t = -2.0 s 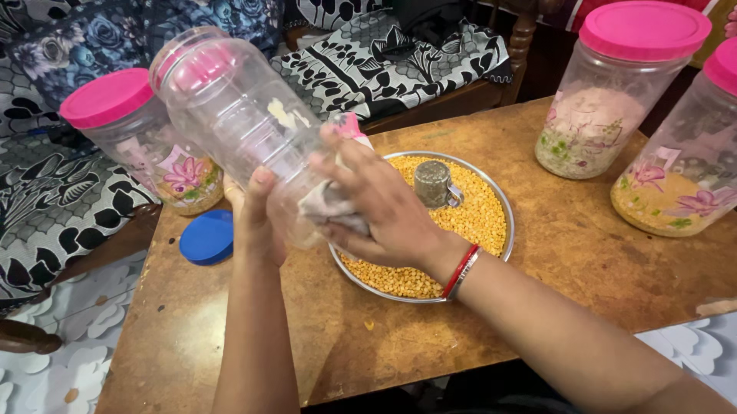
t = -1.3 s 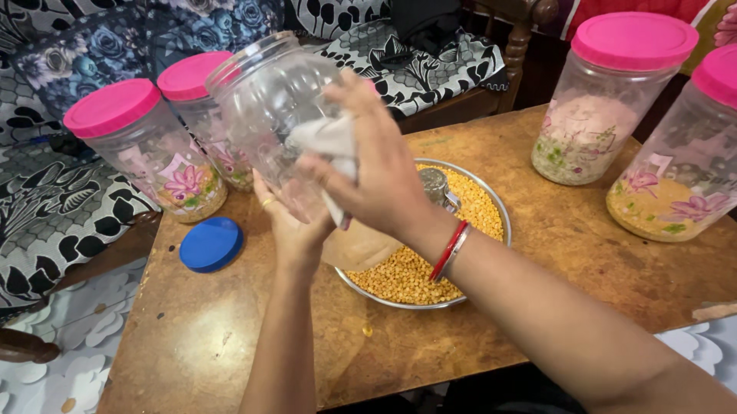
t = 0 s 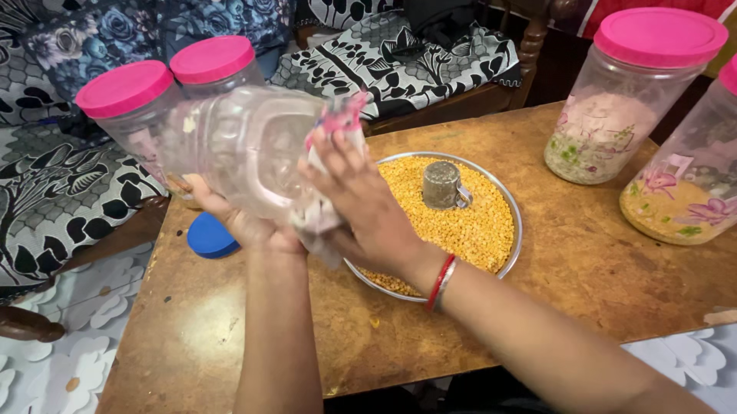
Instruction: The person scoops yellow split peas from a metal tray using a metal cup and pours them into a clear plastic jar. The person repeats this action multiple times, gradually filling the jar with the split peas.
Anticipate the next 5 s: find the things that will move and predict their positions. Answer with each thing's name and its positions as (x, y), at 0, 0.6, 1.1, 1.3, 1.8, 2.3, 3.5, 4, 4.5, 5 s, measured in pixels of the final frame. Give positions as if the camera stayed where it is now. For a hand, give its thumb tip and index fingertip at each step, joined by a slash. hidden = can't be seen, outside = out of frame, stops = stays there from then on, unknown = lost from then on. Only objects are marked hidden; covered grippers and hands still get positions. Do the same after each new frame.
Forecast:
clear ribbed plastic jar: (256, 152) (289, 153) (246, 161) (234, 141) (296, 173) (305, 190) (289, 191) (275, 189) (278, 188) (284, 186)
white and pink cloth: (332, 173) (321, 216) (386, 178) (413, 144) (392, 148) (379, 167) (339, 249) (324, 210) (314, 210) (302, 219)
left hand: (180, 175)/(229, 117) (228, 188)/(293, 135) (207, 202)/(228, 143) (302, 224)/(182, 181) (337, 229)/(241, 212) (326, 239)/(260, 198) (253, 217)/(294, 189) (263, 227)/(263, 191) (267, 227)/(285, 196) (270, 224)/(282, 204)
right hand: (311, 222)/(303, 163) (311, 226)/(310, 174) (393, 158)/(387, 144) (438, 116)/(406, 110) (382, 147)/(390, 106) (372, 176)/(379, 144) (340, 268)/(343, 229) (331, 240)/(311, 214) (343, 207)/(324, 194) (340, 237)/(317, 225)

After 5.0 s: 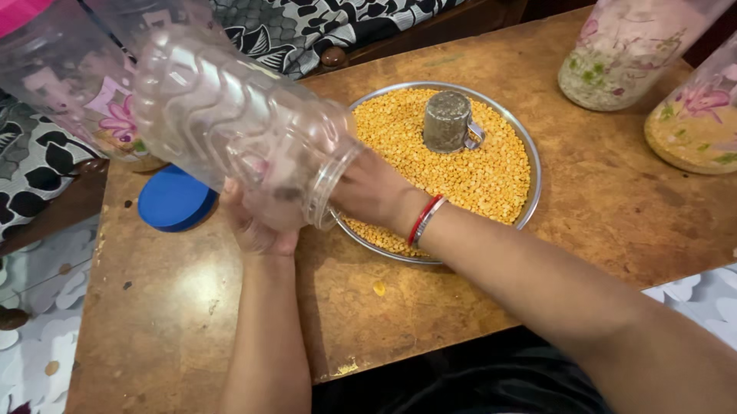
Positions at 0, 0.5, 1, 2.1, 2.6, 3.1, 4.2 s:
clear ribbed plastic jar: (244, 129) (247, 122) (253, 123) (248, 126) (267, 129) (246, 128) (225, 131)
white and pink cloth: (274, 173) (255, 170) (227, 160) (217, 132) (232, 126) (261, 97) (286, 128)
left hand: (230, 181)/(245, 153) (240, 185)/(282, 145) (242, 191)/(247, 148) (225, 199)/(252, 152) (251, 193)/(261, 154) (242, 202)/(245, 122) (232, 194)/(235, 135)
right hand: (325, 192)/(295, 179) (296, 217)/(272, 191) (292, 215)/(252, 191) (244, 180)/(238, 137) (238, 180)/(228, 150) (280, 110)/(230, 96) (260, 166)/(243, 127)

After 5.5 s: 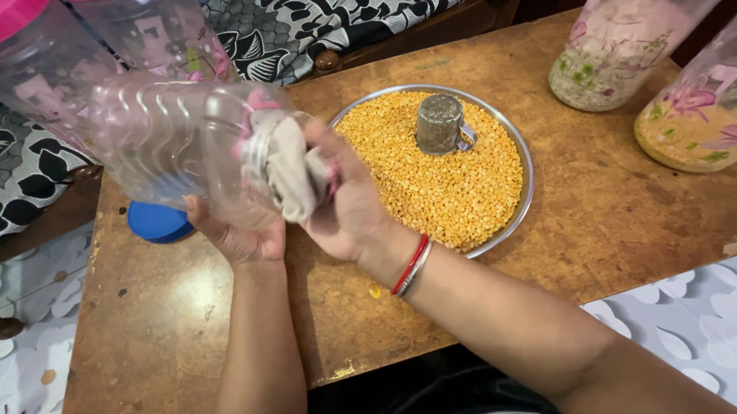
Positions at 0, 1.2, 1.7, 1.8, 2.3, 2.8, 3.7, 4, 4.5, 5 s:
clear ribbed plastic jar: (201, 149) (204, 149) (229, 149) (235, 148) (234, 140) (211, 116) (201, 158) stops
white and pink cloth: (288, 161) (537, 97) (585, 113) stops
small metal cup with handle: (440, 124) (440, 124) (440, 124) (440, 124) (440, 124) (440, 124) (440, 124) (433, 121) (445, 125) (467, 120)
left hand: (192, 201)/(214, 138) (177, 207)/(211, 141) (191, 202)/(245, 142) (199, 202)/(250, 143) (195, 219)/(246, 150) (210, 194)/(132, 223) (280, 194)/(131, 201) (364, 218)/(271, 194) (371, 164)/(339, 133) (367, 166)/(342, 139)
right hand: (325, 130)/(269, 129) (537, 130)/(558, 106) (427, 169)/(432, 129) (376, 197)/(375, 147) (325, 186)/(318, 166) (286, 119)/(289, 104) (341, 137)/(340, 72) (426, 146)/(433, 90) (438, 139)/(454, 90) (470, 127)/(480, 82)

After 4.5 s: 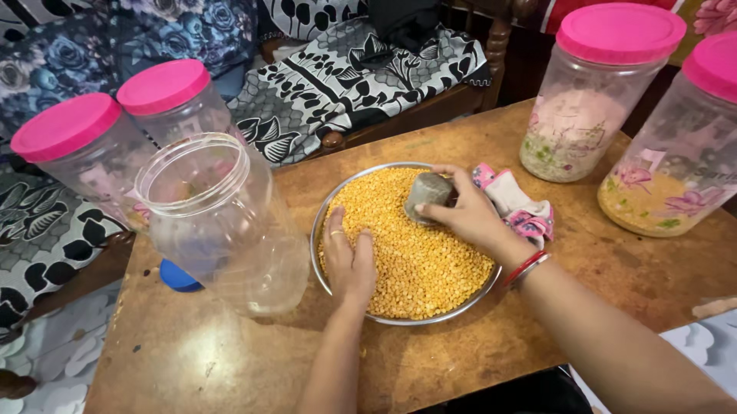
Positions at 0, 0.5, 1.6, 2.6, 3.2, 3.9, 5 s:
small metal cup with handle: (430, 198) (446, 192) (426, 207) (468, 202) (444, 210) (419, 221) (421, 216)
left hand: (365, 231)/(339, 206) (362, 233)/(343, 210) (363, 232)/(344, 213) (360, 229)/(338, 214) (368, 213)/(351, 211) (362, 210)/(365, 202) (355, 194)/(365, 178)
right hand: (421, 211)/(434, 171) (448, 201)/(456, 164) (443, 236)/(445, 228) (470, 233)/(473, 229) (438, 239)/(445, 227) (408, 236)/(425, 238) (447, 202)/(450, 212)

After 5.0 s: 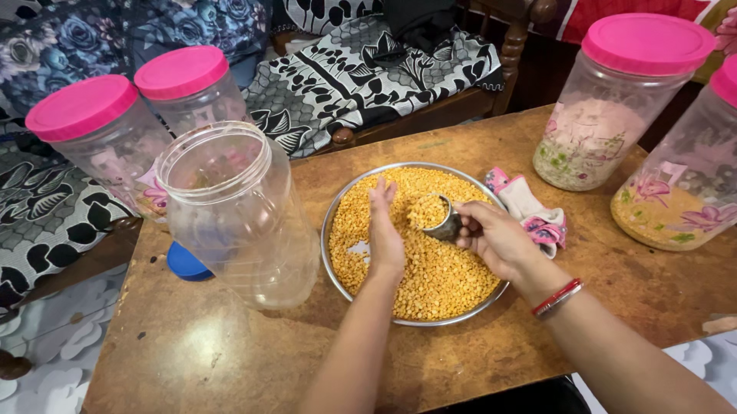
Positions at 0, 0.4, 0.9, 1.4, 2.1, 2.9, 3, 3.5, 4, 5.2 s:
clear ribbed plastic jar: (240, 219) (240, 219) (240, 219) (240, 219) (249, 226) (245, 228) (245, 228) (247, 228) (249, 231) (234, 217)
small metal cup with handle: (436, 217) (435, 211) (434, 212) (429, 199) (359, 144) (264, 111) (260, 113) (249, 111) (223, 106) (427, 189)
left hand: (372, 192)/(379, 176) (361, 195)/(375, 181) (367, 198)/(373, 182) (310, 170)/(256, 143) (267, 193)/(122, 153) (282, 188)/(154, 155) (282, 188)/(154, 155) (282, 187)/(155, 156) (275, 187)/(155, 155) (307, 177)/(224, 144)
right hand: (461, 205)/(464, 214) (468, 197)/(473, 213) (463, 200)/(467, 213) (463, 188)/(469, 207) (399, 121)/(410, 148) (273, 92)/(287, 120) (267, 100)/(276, 128) (254, 152)/(275, 139) (261, 171)/(277, 152) (429, 211)/(438, 207)

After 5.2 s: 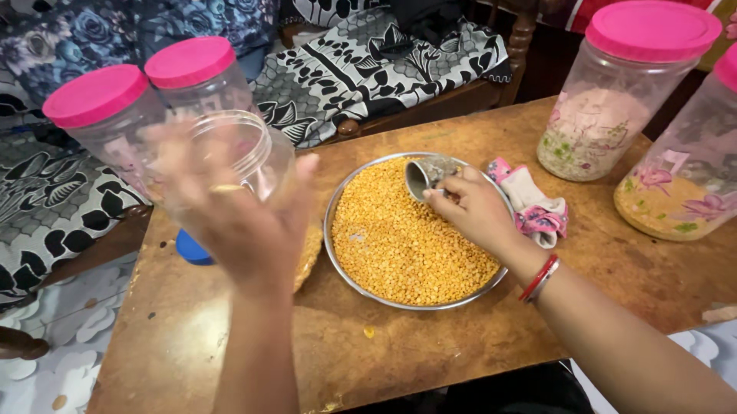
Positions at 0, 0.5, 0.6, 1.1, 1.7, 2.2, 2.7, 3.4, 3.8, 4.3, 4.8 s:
small metal cup with handle: (428, 177) (482, 190) (482, 196) (472, 220) (440, 223) (444, 222) (436, 217) (441, 200) (408, 168) (279, 84) (241, 91)
left hand: (310, 160)/(231, 127) (368, 198)/(360, 193) (371, 202)/(362, 198) (391, 211)/(383, 212) (381, 207)/(397, 197) (388, 180)/(426, 184) (387, 171)/(423, 167) (340, 152)/(333, 133) (224, 142)/(141, 110) (262, 167)/(131, 124) (260, 169)/(132, 126)
right hand: (430, 198)/(439, 195) (472, 215)/(481, 210) (473, 221)/(484, 219) (456, 246)/(468, 248) (426, 246)/(432, 247) (445, 222)/(447, 241) (461, 211)/(462, 227) (475, 192)/(477, 207) (446, 157)/(449, 178) (320, 47)/(333, 77) (258, 57)/(275, 82)

